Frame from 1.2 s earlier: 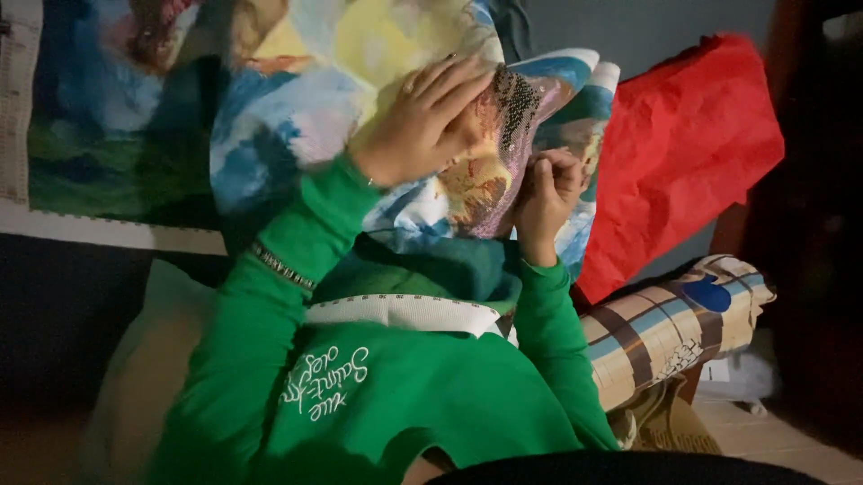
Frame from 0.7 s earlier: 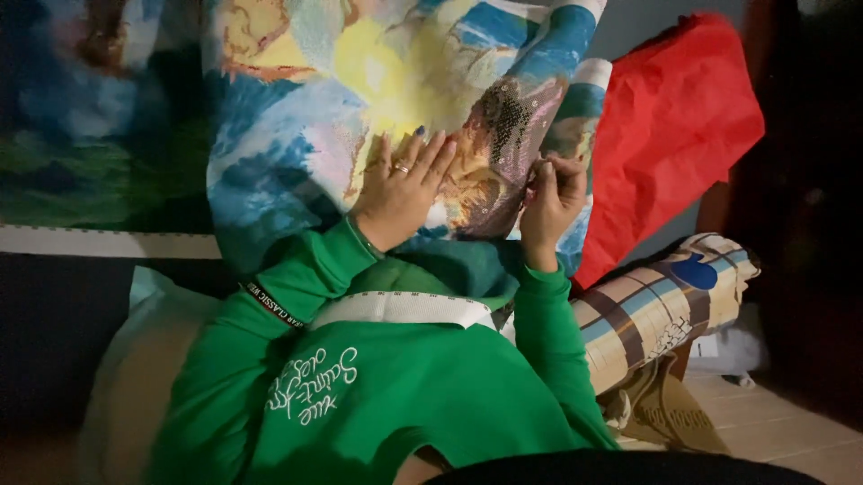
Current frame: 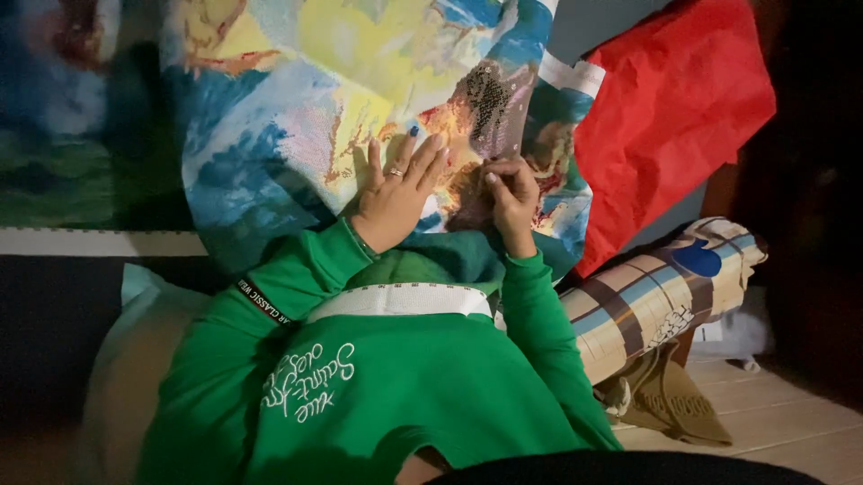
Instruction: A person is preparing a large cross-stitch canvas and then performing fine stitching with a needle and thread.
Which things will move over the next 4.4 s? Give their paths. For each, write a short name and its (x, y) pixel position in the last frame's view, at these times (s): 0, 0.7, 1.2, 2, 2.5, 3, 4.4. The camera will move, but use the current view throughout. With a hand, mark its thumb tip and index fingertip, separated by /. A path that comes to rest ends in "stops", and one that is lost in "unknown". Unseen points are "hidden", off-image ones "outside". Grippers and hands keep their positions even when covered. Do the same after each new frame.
needle with dark thread: (483, 167) (482, 166) (482, 165) (481, 165) (483, 165) (484, 162) (513, 204)
left hand: (432, 174)/(450, 146) (432, 184)/(442, 152) (428, 184)/(441, 150) (429, 188)/(437, 151) (429, 189)/(436, 154) (435, 188)/(444, 154) (435, 203)/(439, 212)
right hand: (491, 172)/(489, 169) (488, 170)/(489, 168) (488, 170)/(488, 168) (489, 169)/(490, 167) (488, 170)/(489, 168) (492, 168)/(493, 165) (609, 199)/(616, 206)

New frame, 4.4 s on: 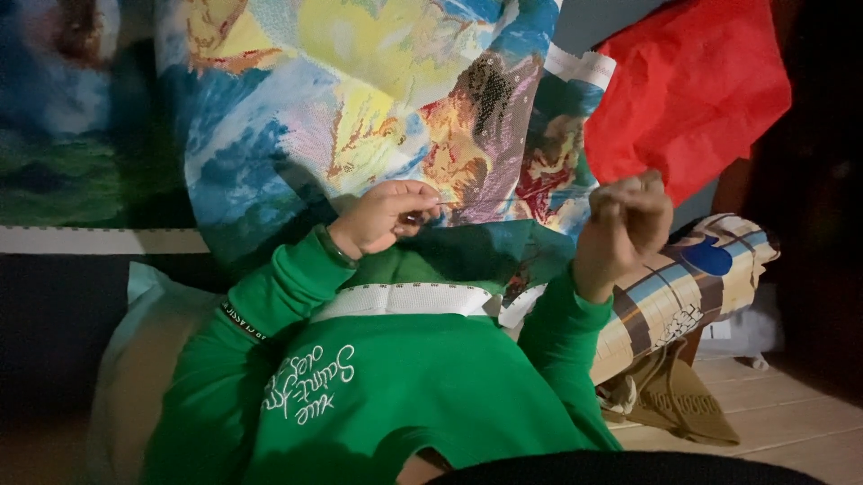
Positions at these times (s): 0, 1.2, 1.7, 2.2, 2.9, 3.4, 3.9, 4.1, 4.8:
needle with dark thread: (512, 201) (449, 180) (414, 218) (459, 220) (486, 179) (511, 167) (426, 195) (444, 195) (502, 214)
left hand: (433, 201)/(437, 209) (367, 148)/(372, 160) (373, 139)/(369, 143) (394, 175)/(416, 176) (406, 196)/(411, 206) (396, 161)/(394, 188) (393, 112)/(388, 112) (375, 116)/(384, 130) (421, 199)/(397, 218)
right hand: (610, 196)/(617, 204) (514, 197)/(515, 198) (488, 300)/(488, 311) (565, 265)/(569, 265) (612, 149)/(616, 151) (584, 153)/(593, 159) (486, 274)/(487, 281) (532, 273)/(530, 280) (630, 226)/(636, 230)

